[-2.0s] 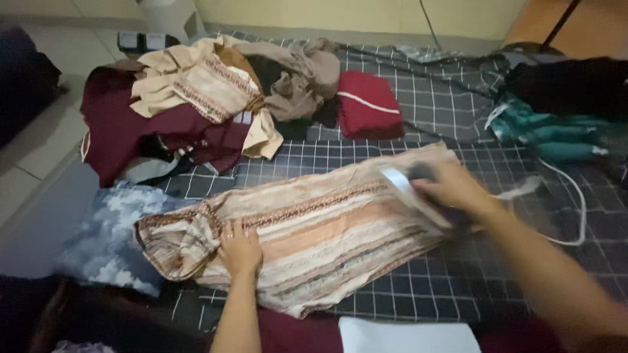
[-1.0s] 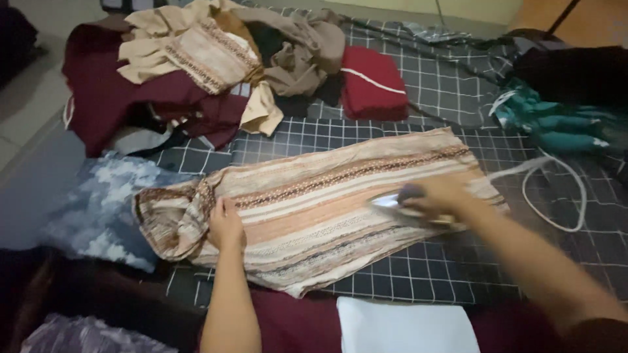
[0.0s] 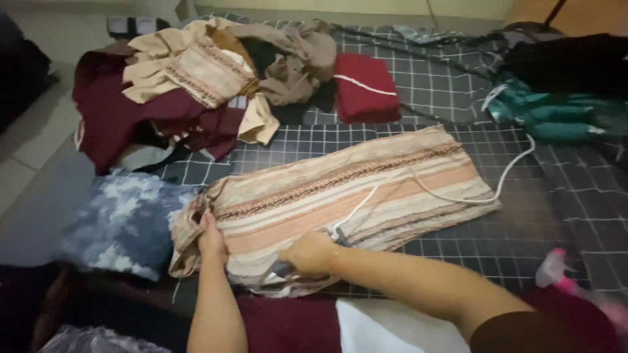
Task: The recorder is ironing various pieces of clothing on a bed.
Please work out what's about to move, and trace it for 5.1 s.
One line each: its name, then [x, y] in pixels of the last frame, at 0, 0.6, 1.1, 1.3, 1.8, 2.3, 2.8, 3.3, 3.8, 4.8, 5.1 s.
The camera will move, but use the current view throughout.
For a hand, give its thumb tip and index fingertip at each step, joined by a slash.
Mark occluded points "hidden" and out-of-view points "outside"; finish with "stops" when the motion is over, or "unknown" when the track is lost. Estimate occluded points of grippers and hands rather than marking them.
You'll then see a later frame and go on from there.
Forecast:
clothes iron with white cord: [299, 265] [378, 205] [334, 181] [429, 166] [284, 189] [399, 160] [430, 181] [390, 207] [401, 207] [465, 164] [447, 147]
beige and peach striped pants: [329, 204] [317, 214] [325, 216] [323, 215] [335, 212] [322, 221] [321, 214] [323, 217] [320, 217] [338, 224] [331, 219]
left hand: [204, 213]/[217, 218] [242, 208]/[233, 196] [244, 204]/[225, 192] [239, 204]/[226, 192] [231, 199]/[223, 188] [242, 202]/[223, 194] [244, 198]/[222, 192] [240, 199]/[221, 191] [243, 199]/[220, 194] [218, 216]/[214, 202] [217, 219]/[211, 211]
right hand: [295, 268]/[290, 259] [367, 205]/[366, 198] [314, 180]/[320, 172] [424, 150]/[429, 147] [271, 189]/[281, 183] [388, 149]/[382, 146] [420, 174]/[421, 164] [381, 210]/[380, 201] [401, 204]/[398, 198] [456, 148]/[473, 146] [441, 130]/[457, 131]

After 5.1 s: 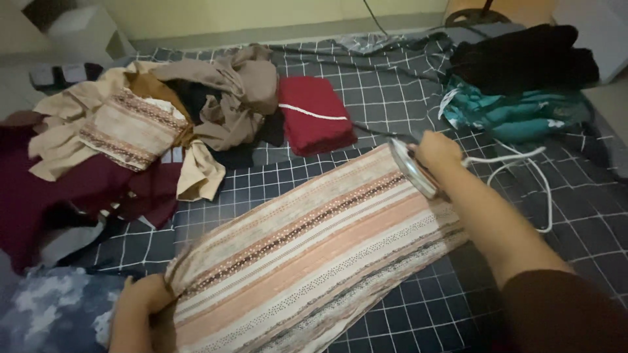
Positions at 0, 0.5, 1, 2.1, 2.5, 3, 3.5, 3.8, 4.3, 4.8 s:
clothes iron with white cord: [419, 167] [486, 179] [486, 179] [486, 179] [480, 184] [398, 227] [259, 278] [434, 248] [469, 255] [469, 255]
beige and peach striped pants: [309, 255] [301, 260] [270, 164] [293, 262] [300, 263] [296, 264] [306, 262] [282, 265] [283, 261] [288, 264]
left hand: [172, 290]/[165, 280] [132, 314]/[132, 297] outside outside/[54, 341] outside/[67, 344] [166, 305]/[153, 296] [171, 313]/[157, 295] [179, 313]/[155, 293] [239, 344]/[235, 334] [227, 331]/[223, 329]
right hand: [409, 148]/[427, 146] [376, 168]/[366, 152] [466, 80]/[454, 54] [498, 272]/[486, 262] [478, 174]/[492, 157] [389, 221]/[386, 199] [236, 274]/[243, 259] [422, 234]/[429, 224] [382, 317]/[379, 304] [371, 314]/[370, 298]

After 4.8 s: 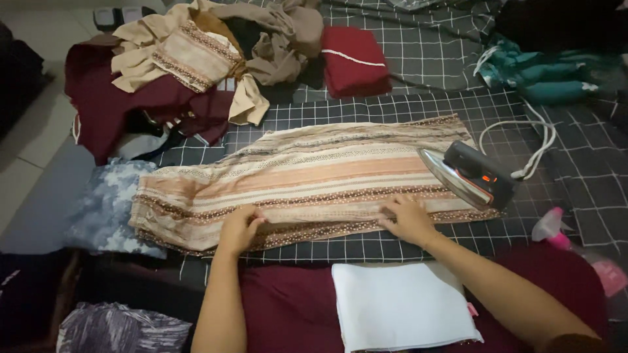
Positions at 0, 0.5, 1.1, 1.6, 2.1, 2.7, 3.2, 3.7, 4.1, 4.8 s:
clothes iron with white cord: [471, 177] [471, 177] [349, 200] [336, 226] [385, 187] [344, 148] [363, 146] [306, 153] [445, 188] [413, 134]
beige and peach striped pants: [314, 184] [312, 187] [331, 189] [327, 189] [326, 184] [326, 193] [330, 188] stops
left hand: [263, 220]/[260, 219] [261, 223]/[257, 213] [215, 209]/[210, 202] [221, 213]/[202, 205] [239, 177]/[235, 176] [230, 184]/[216, 190] [285, 169]/[272, 153] [264, 168]/[245, 154] [286, 161]/[278, 151] [334, 158]/[317, 145]
right hand: [380, 223]/[381, 211] [401, 206]/[402, 193] [340, 203]/[336, 200] [332, 224]/[319, 222] [380, 193]/[379, 179] [335, 147]/[343, 141] [354, 147]/[358, 137] [295, 153]/[299, 151] [441, 186]/[440, 175] [407, 123]/[418, 119]

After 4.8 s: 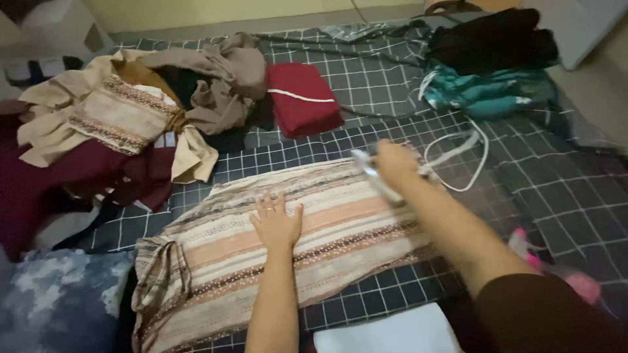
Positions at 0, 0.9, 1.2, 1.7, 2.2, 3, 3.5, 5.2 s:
clothes iron with white cord: [383, 175] [443, 166] [463, 151] [463, 160] stops
beige and peach striped pants: [299, 240] [299, 240] [326, 238] [320, 253] [318, 254] [340, 249] [330, 253] [391, 229]
left hand: [302, 207]/[281, 193] [240, 202]/[217, 188] [187, 231]/[163, 212] [125, 259]/[132, 242] [174, 281]/[134, 250] [190, 262]/[155, 261] [117, 265]/[116, 254] [206, 255]/[191, 247]
right hand: [373, 160]/[383, 155] [441, 152]/[455, 147] [455, 133]/[471, 113] [420, 184]/[412, 171] [339, 236]/[333, 222] [245, 287]/[234, 271] [249, 284]/[233, 274] [557, 144]/[551, 154]

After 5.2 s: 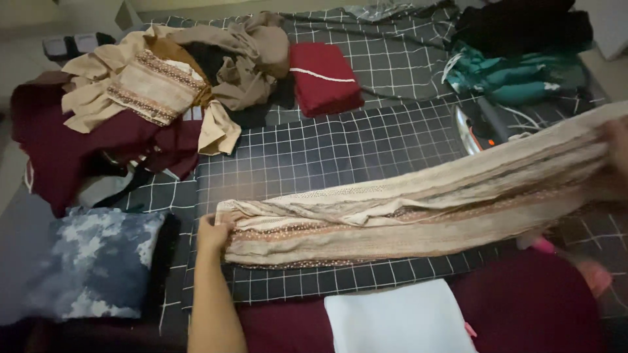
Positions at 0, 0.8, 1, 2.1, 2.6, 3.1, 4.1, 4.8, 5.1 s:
clothes iron with white cord: [481, 127] [481, 127] [481, 127] [481, 127] [481, 127] [481, 127] [411, 163] [385, 163] [409, 156]
beige and peach striped pants: [412, 211] [335, 226] [332, 223] [340, 204] [371, 219] [341, 182] [349, 188] [360, 184] [355, 179]
left hand: [232, 225]/[219, 217] [291, 211]/[288, 206] [258, 207]/[246, 198] [268, 167]/[282, 151] [301, 174]/[284, 177] [329, 199]/[321, 185] [334, 213]/[302, 199] [347, 224]/[336, 199] [343, 223]/[334, 203]
right hand: [602, 127]/[594, 138] [382, 220]/[383, 200] [361, 222]/[363, 202] [380, 280]/[368, 269] [404, 282]/[392, 272] [354, 182]/[369, 158] [396, 150]/[400, 135] [376, 142]/[390, 138] [398, 139]/[412, 134]

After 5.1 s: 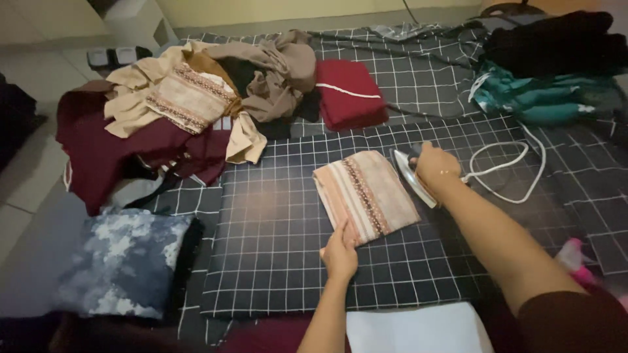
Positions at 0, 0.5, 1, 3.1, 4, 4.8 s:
clothes iron with white cord: [422, 176] [434, 189] [434, 189] [521, 199] [493, 181] [493, 181]
beige and peach striped pants: [366, 197] [365, 198] [272, 218] [125, 243] stops
beige and peach striped garment: [191, 98] [191, 98] [191, 98] [202, 90] [453, 265] [387, 250]
left hand: [352, 240]/[344, 219] [332, 234]/[311, 230] [191, 283]/[219, 219] [212, 109]/[212, 110] [388, 269]/[377, 254] [414, 267]/[409, 252]
right hand: [412, 159]/[427, 155] [354, 240]/[343, 226] [326, 209]/[323, 203] [523, 181]/[533, 186] [480, 215]/[468, 192] [436, 229]/[431, 220]

